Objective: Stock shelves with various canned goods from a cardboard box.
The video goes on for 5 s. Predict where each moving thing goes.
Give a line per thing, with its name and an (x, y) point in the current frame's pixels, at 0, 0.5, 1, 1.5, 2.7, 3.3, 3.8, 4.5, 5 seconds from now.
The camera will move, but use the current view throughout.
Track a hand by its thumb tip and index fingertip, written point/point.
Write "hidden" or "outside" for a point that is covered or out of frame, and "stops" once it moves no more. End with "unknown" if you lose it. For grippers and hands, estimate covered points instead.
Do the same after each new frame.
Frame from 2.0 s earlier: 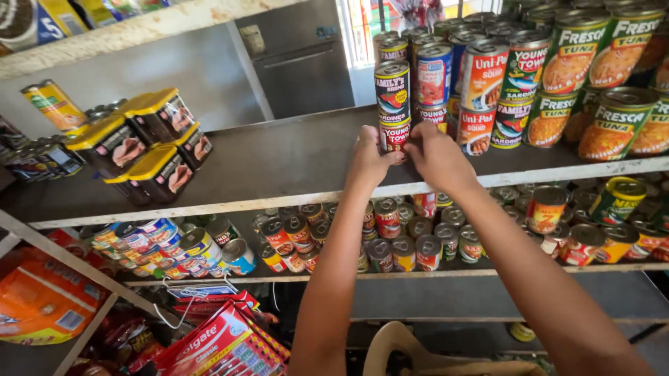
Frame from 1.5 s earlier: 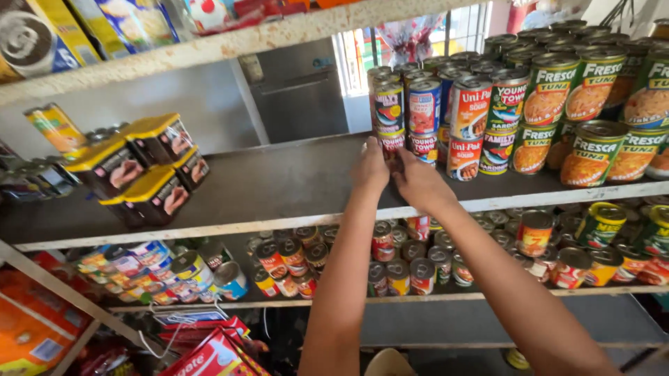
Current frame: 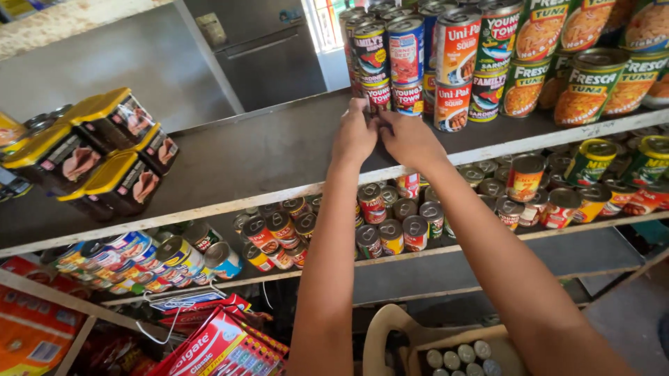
black Family's sardines can: (370, 54) outside stops
red Young's Town sardines can: (376, 98) (369, 69) stops
red Family's sardines can: hidden hidden hidden (508, 336) (541, 299) (432, 82) (390, 90) (409, 86) (409, 86)
left hand: (374, 117)/(363, 101) (377, 102)/(377, 94) (507, 271)/(507, 264) (505, 346)/(496, 334) (542, 325)/(529, 288) (432, 121)/(403, 81) (409, 119)/(377, 84) (473, 237)/(470, 219) (497, 355)/(485, 338)
right hand: (382, 128)/(379, 116) (388, 117)/(384, 108) (516, 281)/(509, 277) (512, 352)/(513, 334) (534, 321)/(536, 293) (417, 102)/(417, 75) (411, 111)/(401, 88) (485, 240)/(482, 228) (513, 354)/(516, 330)

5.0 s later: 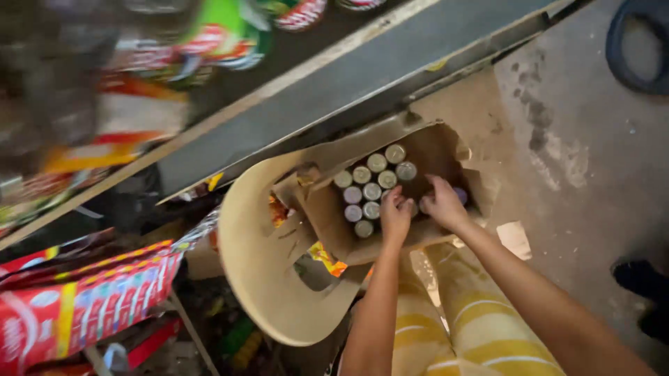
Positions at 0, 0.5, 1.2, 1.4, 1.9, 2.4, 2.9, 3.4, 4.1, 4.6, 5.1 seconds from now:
orange Uni-Pak squid can: (406, 171) (412, 176) (431, 167) (426, 134) outside outside outside hidden hidden hidden hidden
red Young's Town sardines can: hidden hidden hidden hidden hidden hidden (429, 281) (429, 281) (432, 238) (433, 216) (443, 200)
left hand: (411, 200)/(399, 185) (410, 190)/(402, 172) (452, 211)/(441, 179) (460, 227)/(436, 171) unknown
right hand: (425, 197)/(429, 172) (413, 181)/(418, 157) (445, 200)/(452, 184) (447, 199)/(458, 166) unknown

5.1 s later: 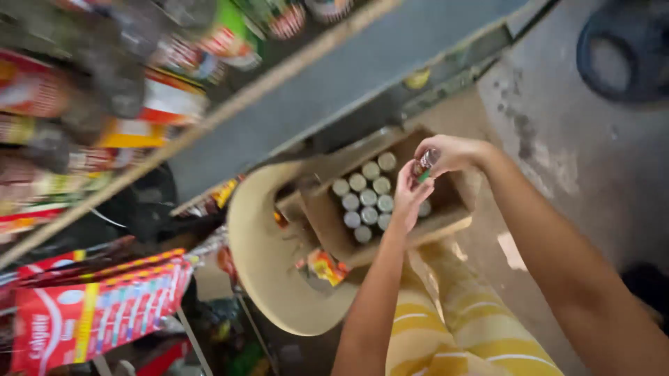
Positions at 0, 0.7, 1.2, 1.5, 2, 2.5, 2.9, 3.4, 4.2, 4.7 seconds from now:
red Young's Town sardines can: (423, 167) (378, 324) hidden hidden hidden hidden hidden hidden outside hidden
left hand: (432, 180)/(415, 159) (326, 221)/(389, 178) outside unknown
right hand: (430, 180)/(416, 164) (413, 275)/(323, 215) unknown

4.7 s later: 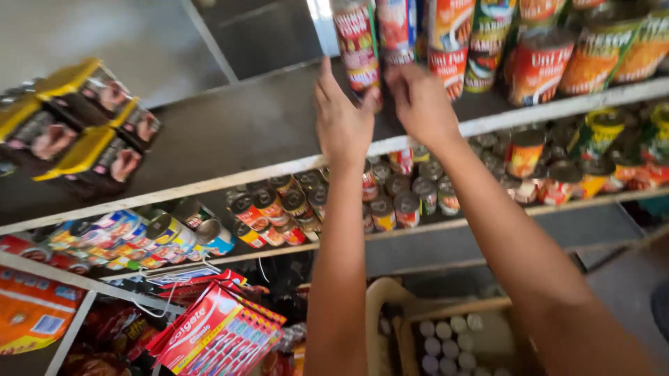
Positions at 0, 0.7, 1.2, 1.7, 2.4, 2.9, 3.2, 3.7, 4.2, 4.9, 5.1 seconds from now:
red Family's sardines can: (474, 311) (474, 311) (474, 311) (510, 309) (491, 125) (396, 68) (400, 71) (406, 65) stops
green Young's Town sardines can: (504, 366) (504, 366) (504, 366) (504, 366) (504, 366) (504, 366) (504, 366) (504, 366) (504, 366) (517, 371) (519, 354)
left hand: (374, 89)/(322, 58) (521, 250)/(524, 243) (502, 297)/(497, 273) (517, 291)/(514, 281) (548, 153)/(507, 103) (420, 90)/(375, 44) (403, 86)/(382, 53) (432, 125)/(428, 104) (493, 269)/(496, 258) (507, 345)/(511, 333) (506, 337)/(508, 325)
right hand: (396, 86)/(395, 83) (542, 260)/(535, 244) (521, 305)/(521, 283) (520, 296)/(529, 285) (553, 134)/(546, 118) (426, 61)/(422, 48) (426, 64)/(433, 59) (451, 120)/(446, 105) (505, 272)/(500, 263) (519, 351)/(519, 337) (524, 342)/(521, 325)

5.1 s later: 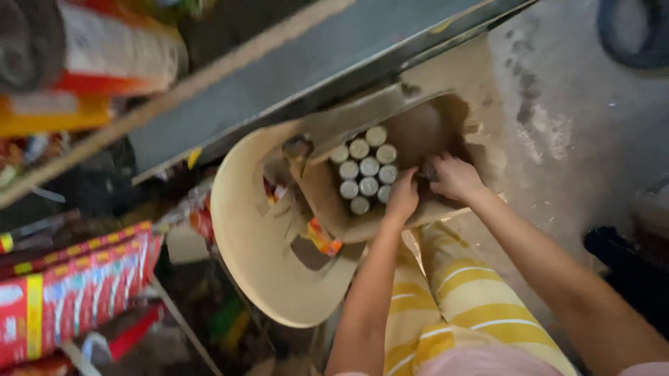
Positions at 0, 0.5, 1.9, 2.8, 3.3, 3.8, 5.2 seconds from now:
green Young's Town sardines can: (429, 171) (441, 161) hidden hidden hidden hidden hidden
left hand: (415, 182)/(416, 166) (463, 224)/(446, 169) unknown
right hand: (432, 185)/(430, 164) (453, 202)/(470, 159) unknown

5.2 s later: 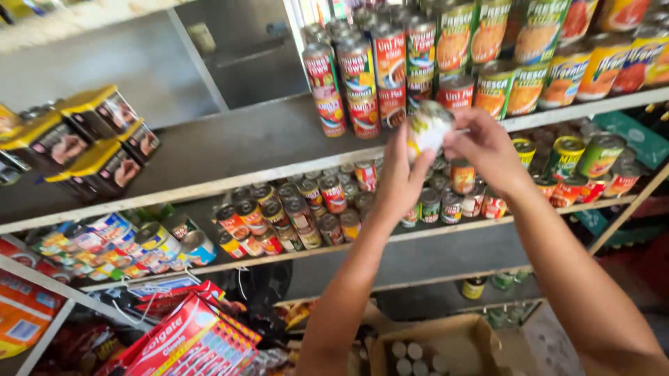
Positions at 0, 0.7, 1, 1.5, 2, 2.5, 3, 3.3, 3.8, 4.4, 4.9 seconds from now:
white and green labeled can: (428, 129) (412, 114) (415, 112) (411, 97) (411, 97) (411, 97) (411, 97) (411, 97) (411, 97) (402, 91) (406, 92)
black Family's sardines can: hidden hidden hidden hidden hidden (450, 327) (440, 271) (436, 205) (400, 31) (401, 41) (404, 43)
left hand: (433, 152)/(407, 121) (425, 128)/(398, 106) (421, 131)/(400, 113) (431, 184)/(431, 174) (445, 318)/(442, 308) (443, 344)/(440, 325) (446, 285)/(430, 265) (440, 222)/(420, 197) (402, 53)/(387, 27) (420, 92)/(374, 53) (423, 87)/(378, 54)
right hand: (451, 137)/(450, 119) (428, 112)/(415, 101) (430, 120)/(417, 102) (446, 194)/(435, 185) (450, 316)/(444, 310) (451, 337)/(450, 324) (446, 279)/(451, 269) (448, 216)/(452, 195) (407, 47)/(424, 26) (404, 68)/(424, 38) (425, 82)/(434, 60)

